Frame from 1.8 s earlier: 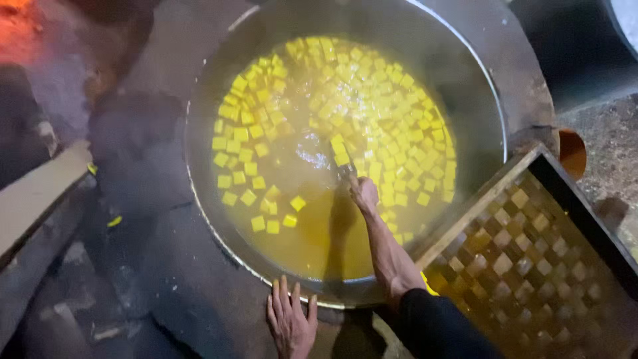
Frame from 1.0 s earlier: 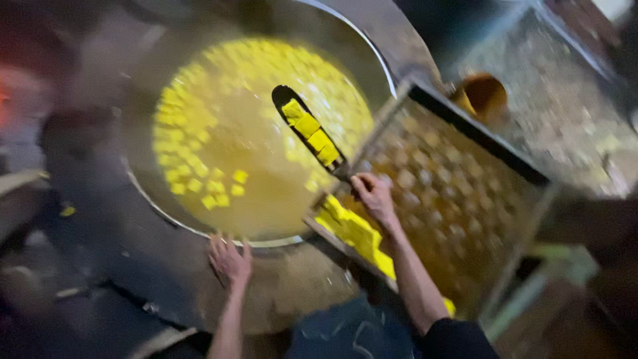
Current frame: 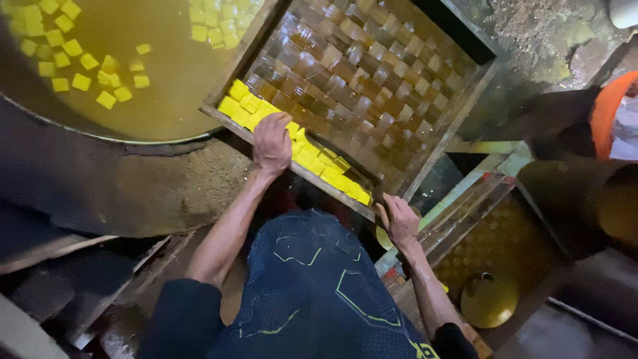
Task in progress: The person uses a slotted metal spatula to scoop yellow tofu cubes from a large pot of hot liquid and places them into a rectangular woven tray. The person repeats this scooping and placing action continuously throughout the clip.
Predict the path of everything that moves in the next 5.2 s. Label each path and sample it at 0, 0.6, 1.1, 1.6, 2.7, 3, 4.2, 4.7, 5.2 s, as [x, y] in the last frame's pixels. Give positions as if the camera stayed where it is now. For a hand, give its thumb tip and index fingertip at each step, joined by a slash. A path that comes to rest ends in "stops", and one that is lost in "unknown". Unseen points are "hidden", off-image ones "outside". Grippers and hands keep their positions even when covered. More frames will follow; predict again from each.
slotted metal spatula: [349, 172] [351, 163] outside outside outside outside [392, 175] [404, 201] [394, 194]
row of yellow tofu cubes: [324, 160] [306, 141] stops
row of yellow tofu cubes: hidden hidden hidden hidden outside outside [358, 170] [361, 179] [357, 181]
left hand: [289, 132]/[289, 117] [217, 124]/[215, 107] [122, 114]/[95, 104] [120, 106]/[106, 103] [147, 118]/[124, 110] [152, 125]/[133, 116] [221, 113]/[213, 101] [347, 172]/[362, 159] [281, 142]/[285, 127]
right hand: [378, 205]/[385, 195] [380, 199]/[383, 189] [134, 43]/[141, 60] [52, 6]/[78, 30] outside outside [410, 213]/[422, 212] [431, 242]/[442, 241] [423, 236]/[432, 231]

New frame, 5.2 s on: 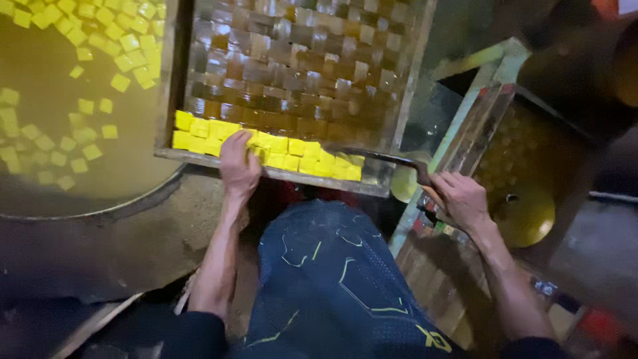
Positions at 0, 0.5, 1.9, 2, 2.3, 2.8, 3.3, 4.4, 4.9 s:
slotted metal spatula: [384, 158] [170, 41] outside [4, 90] [66, 65] [14, 18] outside [260, 99] [216, 47]
row of yellow tofu cubes: hidden hidden outside outside [72, 62] outside outside [221, 106] [206, 98]
left hand: [250, 152]/[247, 136] [125, 183]/[102, 181] [119, 175]/[109, 173] [126, 180]/[117, 176] [133, 182]/[118, 177] [133, 181]/[111, 174] [125, 186]/[95, 185] [194, 101]/[186, 81] [129, 130]/[114, 109]
right hand: [428, 189]/[436, 181] [234, 107]/[234, 105] [1, 102]/[22, 111] [38, 98]/[57, 108] [91, 92]/[107, 102] [28, 35]/[50, 43] [127, 49]/[139, 54] [300, 131]/[303, 118] [263, 101]/[268, 91]

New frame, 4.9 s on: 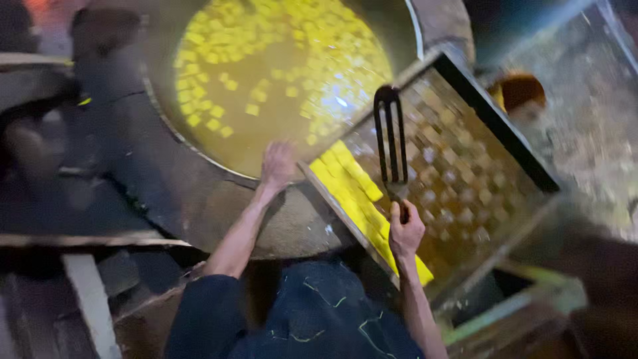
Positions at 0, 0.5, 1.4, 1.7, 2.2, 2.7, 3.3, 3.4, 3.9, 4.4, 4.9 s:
slotted metal spatula: [393, 152] [244, 94] [255, 69] [263, 60] [230, 19] [271, 140] [412, 242] [418, 243] [439, 278] [478, 280] [492, 270]
wood-framed woven tray: [431, 177] [431, 177] [431, 177] [431, 177] [431, 177] [431, 177] [431, 177] [431, 177] [431, 177] [413, 178] [443, 161]
row of yellow tofu cubes: hidden hidden [248, 59] [256, 44] outside [267, 126] [403, 225] [391, 226] [399, 232] [422, 198] [422, 198]
left hand: [293, 154]/[297, 137] [242, 156]/[236, 144] [243, 165]/[238, 156] [250, 173]/[244, 164] [243, 173]/[237, 161] [229, 171]/[226, 163] [332, 196]/[336, 184] [332, 198]/[336, 189] [374, 212]/[383, 198] [304, 147]/[291, 145] [350, 102]/[340, 98]
right hand: [396, 204]/[402, 200] [249, 101]/[253, 119] [258, 89]/[261, 101] [262, 64]/[270, 80] [243, 57]/[246, 58] [300, 185]/[306, 183] [435, 285]/[445, 282] [432, 285]/[442, 281] [457, 330]/[466, 327] [444, 295]/[441, 295] [465, 269]/[456, 280]

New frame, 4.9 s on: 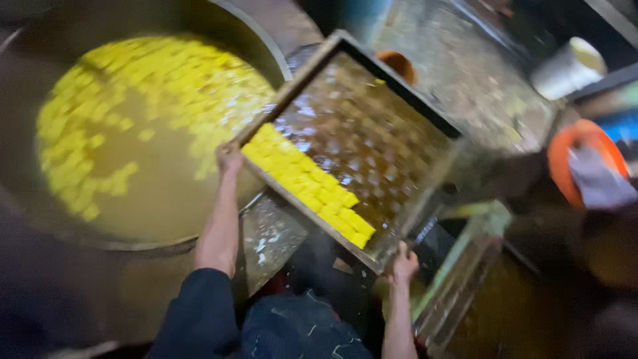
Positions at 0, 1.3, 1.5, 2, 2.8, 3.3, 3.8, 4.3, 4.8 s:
slotted metal spatula: [424, 227] [182, 132] [162, 108] [171, 157] [196, 146] [395, 225] [422, 229] [435, 263] [361, 181]
row of yellow tofu cubes: hidden hidden [154, 91] [160, 154] [181, 135] [385, 213] [371, 230] [363, 218] [363, 205]
left hand: [238, 132]/[228, 132] [165, 239]/[146, 235] [164, 237]/[145, 234] [168, 237]/[152, 234] [161, 250]/[142, 246] [192, 227]/[176, 219] [358, 235]/[357, 219] [376, 230]/[373, 208] [212, 203]/[190, 195]
right hand: [403, 237]/[401, 249] [180, 137]/[192, 148] [167, 125]/[178, 137] [185, 163]/[196, 164] [238, 178]/[243, 179] [418, 266]/[424, 265] [431, 272]/[440, 271] [441, 308]/[441, 309] [377, 225]/[375, 228]

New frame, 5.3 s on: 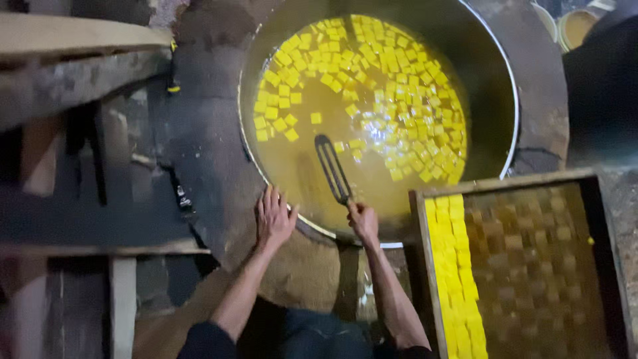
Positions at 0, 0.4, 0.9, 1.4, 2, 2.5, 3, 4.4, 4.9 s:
slotted metal spatula: [335, 174] [296, 133] [324, 132] [348, 117] [388, 140] [486, 261] [485, 272] [383, 145] [372, 148]
row of yellow tofu cubes: hidden hidden [324, 120] [344, 108] [389, 125] [486, 243] [465, 235] [465, 229] [465, 229]
left hand: [298, 206]/[284, 189] [297, 207]/[283, 193] [295, 214]/[282, 200] [294, 217]/[281, 202] [283, 219]/[271, 204] [348, 215]/[347, 196] [468, 263]/[477, 243] [295, 214]/[284, 198] [298, 212]/[286, 198]
right hand: [348, 200]/[349, 209] [295, 136]/[300, 152] [327, 157]/[324, 163] [350, 129]/[354, 142] [397, 194]/[390, 199] [484, 307]/[487, 311] [476, 317]/[484, 318] [381, 155]/[380, 171] [368, 177]/[369, 181]

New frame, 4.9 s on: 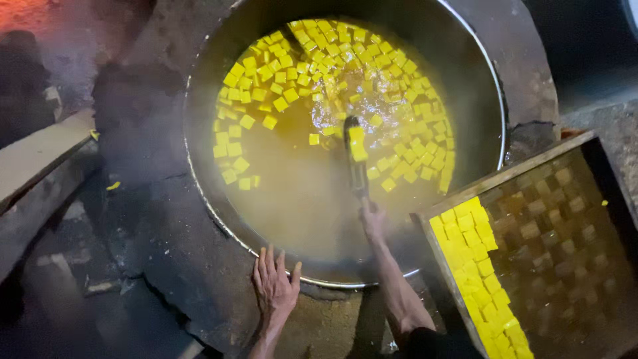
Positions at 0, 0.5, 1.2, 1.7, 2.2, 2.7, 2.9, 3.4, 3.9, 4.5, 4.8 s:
slotted metal spatula: [357, 163] [300, 146] [356, 173] [334, 116] [399, 140] [547, 329] [534, 311] [529, 322] [542, 330] [382, 206] [374, 201]
row of yellow tofu cubes: [357, 144] [296, 136] [354, 168] [330, 105] [396, 116] [538, 300] [527, 289] [498, 291] [509, 297] [513, 288] [513, 288]
left hand: [298, 265]/[280, 251] [298, 263]/[279, 248] [298, 268]/[281, 252] [295, 268]/[278, 255] [289, 262]/[271, 245] [327, 291]/[320, 280] [381, 288]/[377, 276] [473, 303]/[476, 288] [491, 296]/[495, 273] [319, 269]/[303, 254] [318, 272]/[300, 258]
right hand: [361, 197]/[363, 198] [302, 158]/[310, 167] [363, 196]/[364, 208] [345, 148]/[342, 157] [408, 192]/[399, 194] outside outside/[543, 358] outside outside [403, 254]/[397, 260] [376, 222]/[371, 238]

